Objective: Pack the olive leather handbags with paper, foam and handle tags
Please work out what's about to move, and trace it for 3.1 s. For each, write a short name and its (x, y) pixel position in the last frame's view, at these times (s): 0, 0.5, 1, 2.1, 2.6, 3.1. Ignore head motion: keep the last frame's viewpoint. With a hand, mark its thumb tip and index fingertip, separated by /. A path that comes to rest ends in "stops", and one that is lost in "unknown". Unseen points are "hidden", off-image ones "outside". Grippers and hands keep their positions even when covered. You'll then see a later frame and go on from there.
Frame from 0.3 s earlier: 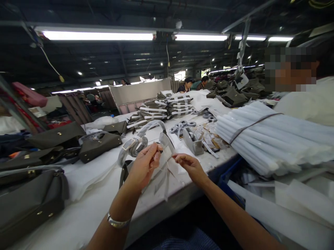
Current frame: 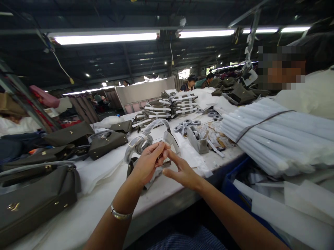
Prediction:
brown hang tag with string: (164, 154) (153, 168) (132, 160) (131, 165) (119, 156) (113, 164)
left hand: (165, 142)/(169, 150) (133, 160)/(139, 163) (130, 159)/(134, 154) (117, 159)/(113, 148) (123, 162)/(119, 144) (119, 163)/(113, 157)
right hand: (163, 170)/(160, 149) (154, 163)/(153, 167) (130, 156)/(130, 163) (132, 166)/(128, 167) (124, 157)/(115, 139) (130, 152)/(130, 144)

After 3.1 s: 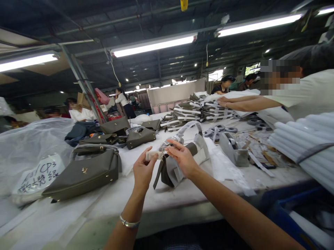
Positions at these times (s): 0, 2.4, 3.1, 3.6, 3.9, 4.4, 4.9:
olive leather handbag with gold clasp: (85, 175) (85, 175) hidden hidden hidden (180, 183) (178, 178)
right hand: (169, 147)/(168, 140) (197, 194)/(188, 190) (193, 190)/(187, 188) (192, 188)/(186, 187) (189, 185)/(186, 178) (207, 180)/(210, 164) (196, 189)/(182, 178)

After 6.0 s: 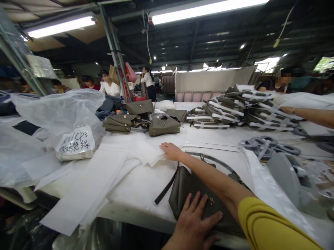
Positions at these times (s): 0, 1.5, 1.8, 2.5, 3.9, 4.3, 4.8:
thin white paper sheet: (152, 149) (180, 154) (151, 124) (157, 126) (204, 193) stops
right hand: (166, 153)/(160, 146) (202, 160)/(196, 150) (168, 134)/(163, 125) (169, 123)/(164, 117) (212, 204)/(203, 187) (212, 204)/(203, 189) (217, 206)/(209, 192)

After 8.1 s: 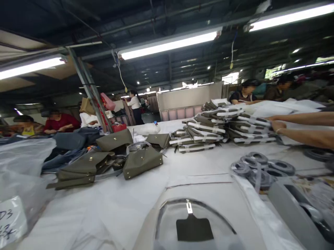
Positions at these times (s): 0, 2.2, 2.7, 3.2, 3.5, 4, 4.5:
thin white paper sheet: (201, 246) hidden hidden outside outside outside outside

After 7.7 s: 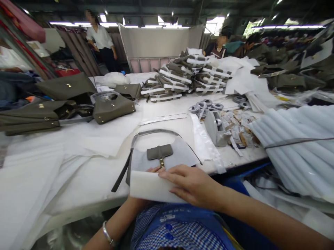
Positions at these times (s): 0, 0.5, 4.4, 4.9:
flat white foam strip: (159, 187) (154, 167) hidden hidden
right hand: (173, 188)/(160, 173) (164, 171)/(157, 164) outside outside

